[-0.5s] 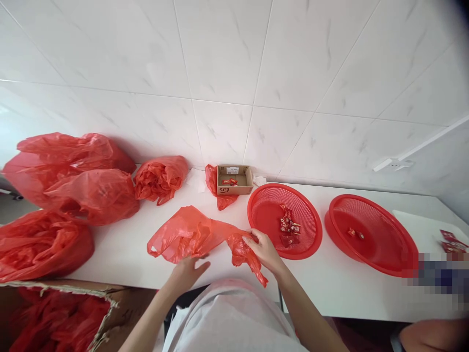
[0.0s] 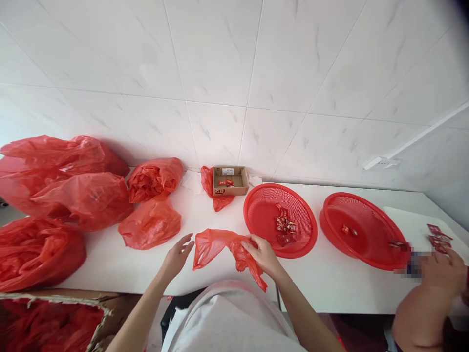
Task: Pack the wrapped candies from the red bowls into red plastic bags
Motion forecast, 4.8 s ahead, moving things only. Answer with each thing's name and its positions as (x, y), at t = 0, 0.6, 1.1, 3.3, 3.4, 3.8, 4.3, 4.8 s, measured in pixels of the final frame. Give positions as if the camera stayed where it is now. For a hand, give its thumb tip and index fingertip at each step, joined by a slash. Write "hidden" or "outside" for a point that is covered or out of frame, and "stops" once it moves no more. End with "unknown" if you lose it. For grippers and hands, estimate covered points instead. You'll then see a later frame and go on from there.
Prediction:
red plastic bag: (229, 246) (223, 254) (225, 254) (234, 264) (235, 262) (229, 258) (233, 252) (232, 252)
handful of wrapped candies: hidden hidden hidden (284, 223) (283, 221) (237, 243) (230, 252) (230, 252)
handful of wrapped candies: hidden hidden hidden hidden hidden hidden (281, 217) (267, 216)
right hand: (243, 240)/(240, 244) (257, 254)/(245, 255) (270, 251)/(258, 229) (282, 238)/(280, 229) (282, 237)/(279, 228) (241, 247)/(236, 243) (275, 223)/(274, 214) (266, 219)/(266, 209)

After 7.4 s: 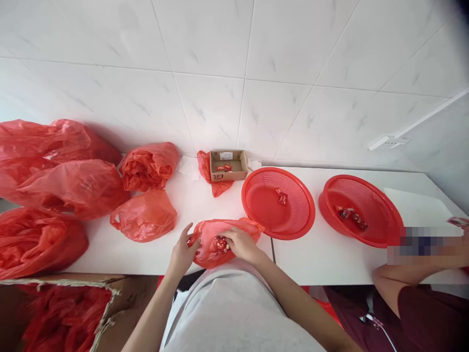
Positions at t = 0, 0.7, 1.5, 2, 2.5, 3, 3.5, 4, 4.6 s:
handful of wrapped candies: (223, 242) (240, 224) (228, 237) hidden hidden hidden hidden hidden hidden
handful of wrapped candies: (281, 197) (281, 197) (281, 197) (283, 198) (279, 193) (275, 196) (257, 219) (233, 232) (244, 220)
right hand: (224, 238)/(217, 235) (243, 227)/(244, 202) (237, 237)/(225, 234) (285, 202)/(285, 195) (274, 193)/(280, 188) (275, 188)/(271, 193) (255, 204)/(250, 207) (228, 225)/(225, 224) (250, 202)/(239, 200)

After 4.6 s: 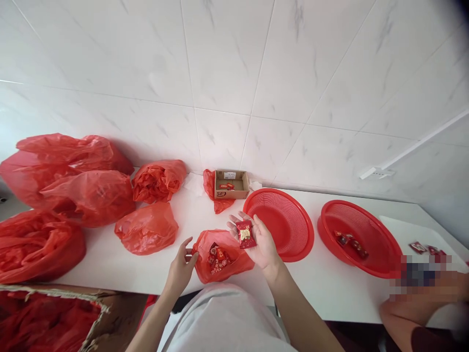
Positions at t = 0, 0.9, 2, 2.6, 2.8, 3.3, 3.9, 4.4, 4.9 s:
red plastic bag: (221, 257) (218, 259) (225, 245) (218, 241) (220, 232) (231, 228) (228, 219) (236, 227) (228, 240)
handful of wrapped candies: (245, 234) (217, 254) hidden hidden hidden hidden hidden hidden hidden
left hand: (197, 251)/(192, 239) (179, 252)/(179, 256) (232, 236)/(231, 228) (228, 205)/(223, 222) (223, 200)/(224, 216) (221, 213)/(231, 211) (204, 218)/(209, 218) (200, 227)/(209, 235) (183, 251)/(191, 264)
right hand: (253, 216)/(242, 214) (258, 247)/(255, 245) (224, 229)/(213, 228) (238, 213)/(233, 210) (230, 216)/(230, 217) (234, 202)/(225, 199) (255, 193)/(253, 201) (255, 195)/(254, 202) (246, 202)/(247, 209)

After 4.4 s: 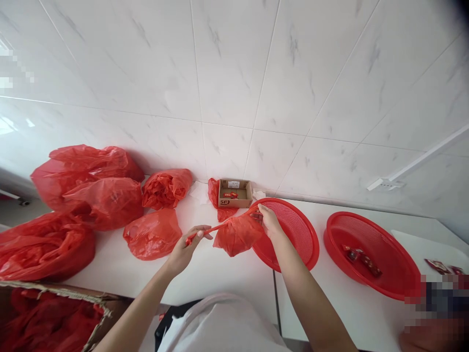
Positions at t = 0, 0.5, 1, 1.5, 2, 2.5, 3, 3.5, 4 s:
red plastic bag: (237, 234) (229, 246) (216, 285) (221, 284) (223, 294) (223, 235) (213, 279) hidden hidden
left hand: (203, 231)/(211, 240) (186, 253)/(193, 268) (209, 269)/(220, 262) (211, 273)/(220, 265) (218, 288)/(224, 294) (177, 248)/(180, 258) (208, 267)/(211, 264) unknown
right hand: (257, 203)/(257, 210) (248, 209)/(249, 216) (223, 254)/(221, 265) (229, 249)/(227, 259) (224, 275)/(228, 284) (251, 219)/(252, 227) (211, 247)/(210, 257) (220, 248)/(221, 256) (229, 258)/(230, 266)

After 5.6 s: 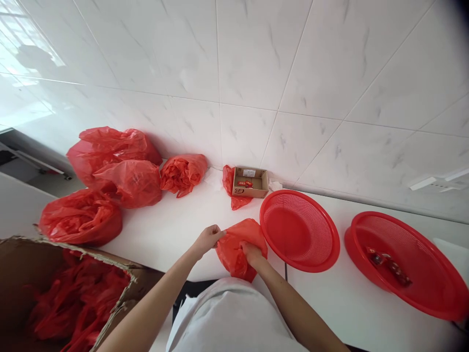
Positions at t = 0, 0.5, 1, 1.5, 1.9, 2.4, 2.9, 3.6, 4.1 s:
red plastic bag of spare bags: (240, 248) (244, 248) (185, 212) (189, 213) stops
red plastic bag: hidden hidden (277, 232) (251, 238) (230, 221) (252, 231) (245, 242) (250, 239) (240, 243)
left hand: (227, 231)/(218, 238) (241, 259)/(240, 251) (172, 215)/(164, 209) (250, 239)/(251, 233) (222, 230)/(221, 228) (225, 232)/(227, 238) (236, 243)/(239, 226) (237, 241)/(238, 241) (214, 225)/(212, 226)

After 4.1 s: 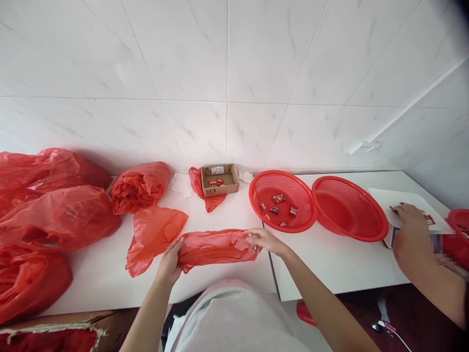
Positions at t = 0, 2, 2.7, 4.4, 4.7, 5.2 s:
red wrapped candies: hidden (264, 222) (264, 220) (222, 247) (225, 239) (225, 239)
red wrapped candy: (293, 210) (293, 210) (293, 210) (293, 210) (293, 210) (280, 226)
left hand: (186, 239)/(184, 241) (202, 254)/(192, 236) (202, 256)/(195, 242) (199, 263)/(194, 240) (198, 262)/(193, 240) (201, 255)/(194, 239)

